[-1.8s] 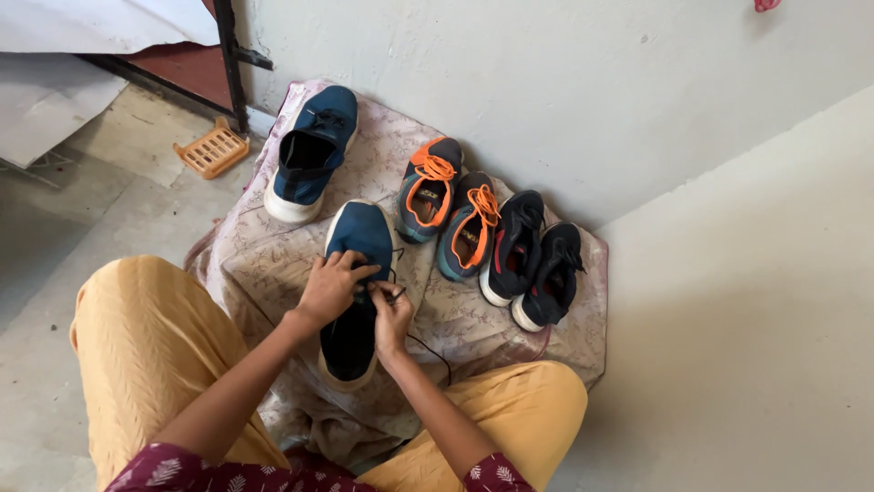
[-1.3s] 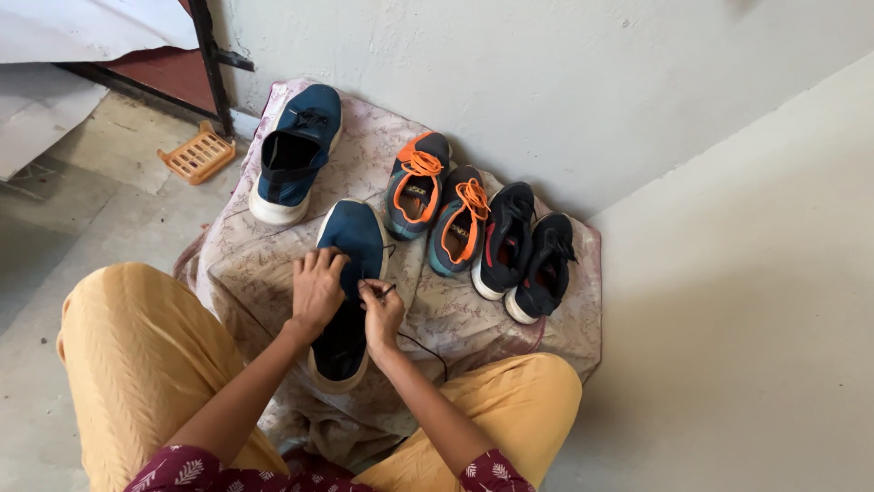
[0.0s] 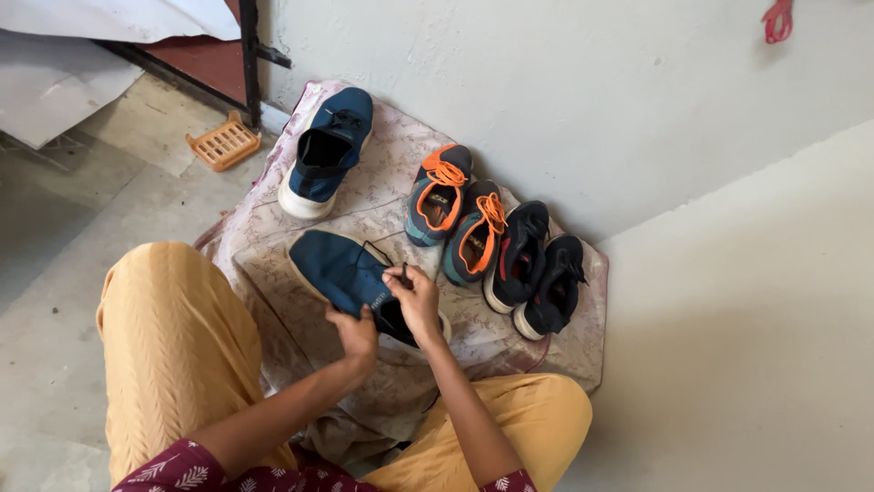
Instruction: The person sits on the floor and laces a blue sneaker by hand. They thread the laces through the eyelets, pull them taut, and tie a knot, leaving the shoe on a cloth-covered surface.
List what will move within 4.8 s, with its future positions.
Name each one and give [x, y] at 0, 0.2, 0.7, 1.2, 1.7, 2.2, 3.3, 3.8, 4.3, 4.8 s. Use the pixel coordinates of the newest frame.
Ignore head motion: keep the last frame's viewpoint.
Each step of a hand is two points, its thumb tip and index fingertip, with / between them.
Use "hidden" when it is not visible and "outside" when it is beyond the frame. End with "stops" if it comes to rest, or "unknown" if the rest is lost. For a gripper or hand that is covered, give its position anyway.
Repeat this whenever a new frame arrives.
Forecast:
left hand: [365, 305]/[330, 300] [372, 311]/[336, 309] [357, 293]/[352, 278] [358, 296]/[355, 278] [358, 296]/[357, 279] [359, 294]/[357, 279] [357, 293]/[359, 284] [356, 288]/[357, 279] stops
right hand: [386, 277]/[387, 273] [373, 293]/[376, 290] [375, 291]/[380, 290] [374, 289]/[379, 287] [372, 289]/[379, 286] [370, 282]/[376, 281] [370, 288]/[372, 293] [371, 288]/[368, 288] [369, 287]/[371, 288] [369, 283]/[375, 285]

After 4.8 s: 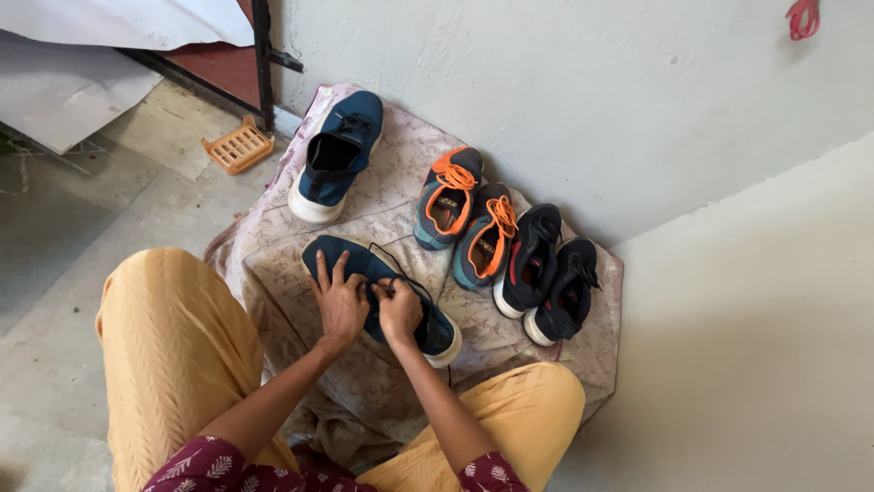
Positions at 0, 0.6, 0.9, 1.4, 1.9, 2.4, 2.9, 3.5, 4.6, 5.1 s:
blue sneaker with white sole: [380, 295] [377, 298] [378, 298] [379, 296] [379, 295] [379, 315] [382, 320] [381, 320] [376, 314] [378, 313]
black shoelace: [392, 269] [395, 276] [395, 276] [396, 270] [398, 267] [404, 290] [393, 325] [414, 321] [421, 313] [423, 310]
left hand: [362, 287]/[363, 283] [357, 288]/[363, 282] [358, 289]/[364, 282] [362, 286]/[369, 278] [364, 286]/[370, 275] [361, 289]/[363, 261] [360, 288]/[362, 261] [365, 292]/[366, 265] [374, 290]/[376, 287] [380, 298]/[385, 291]
right hand: [376, 286]/[381, 288] [402, 319]/[398, 315] [399, 313]/[399, 309] [398, 293]/[394, 285] [393, 284]/[383, 278] [389, 321]/[379, 321] [451, 463]/[455, 467] [599, 379]/[587, 376] [390, 324]/[390, 316] [396, 303]/[383, 288]

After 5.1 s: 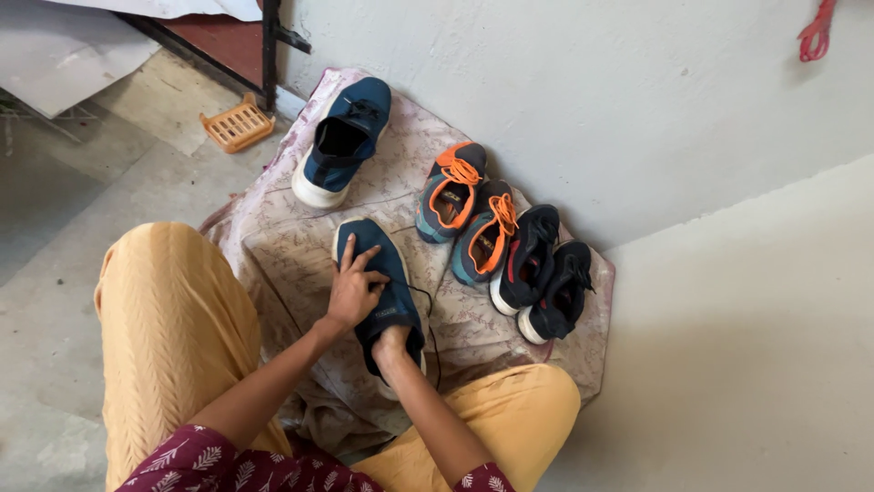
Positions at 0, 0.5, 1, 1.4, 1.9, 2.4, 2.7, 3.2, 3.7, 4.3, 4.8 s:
blue sneaker with white sole: [378, 303] [383, 304] [386, 303] [385, 301] [383, 311] [373, 310] [374, 302] [380, 295] [399, 303] stops
black shoelace: [425, 303] [425, 302] [426, 300] [426, 298] [415, 294] [391, 265] [386, 247] [379, 253] [378, 252] [375, 264] [364, 275]
left hand: [381, 289]/[387, 282] [383, 290]/[389, 283] [385, 289]/[392, 283] [380, 287]/[391, 279] [394, 284]/[390, 279] [379, 201]/[374, 202] [359, 155]/[366, 158] [278, 182]/[286, 185] [291, 164]/[298, 163] [285, 165]/[283, 153] [407, 329]/[401, 266]
right hand: [396, 295]/[383, 279] [405, 300]/[387, 282] [407, 293]/[389, 273] [407, 285]/[388, 268] [400, 289]/[383, 276] [364, 340]/[375, 330] [342, 347]/[388, 320] [376, 315]/[401, 309] [377, 314]/[385, 332] [386, 302]/[395, 305] [421, 285]/[425, 278]

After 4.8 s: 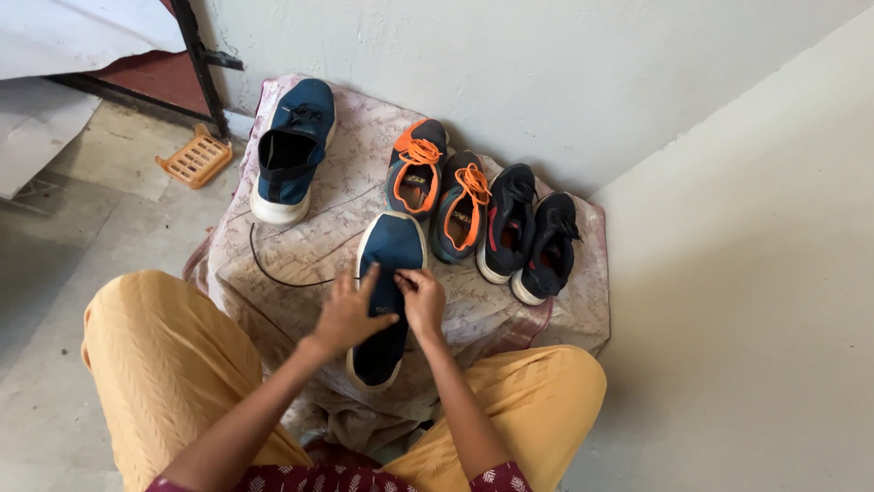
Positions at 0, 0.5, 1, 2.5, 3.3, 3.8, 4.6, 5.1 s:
blue sneaker with white sole: [385, 298] [382, 301] [381, 301] [385, 289] [377, 291] [376, 291] [376, 296] [343, 289]
black shoelace: [341, 280] [392, 271] [385, 282] [357, 294] [396, 285] [411, 285] [551, 300] [534, 319]
left hand: [392, 323]/[372, 263] [388, 307]/[373, 254] [370, 275]/[374, 247] [325, 351]/[308, 326] [351, 295]/[360, 273] [351, 298]/[365, 272] [340, 297]/[363, 270] [327, 275]/[352, 266]
right hand: [397, 277]/[399, 269] [411, 264]/[407, 260] [376, 339]/[400, 316] [395, 296]/[404, 282] [406, 299]/[402, 292] [411, 292]/[404, 291] [744, 346]/[738, 336] [693, 334]/[710, 327]

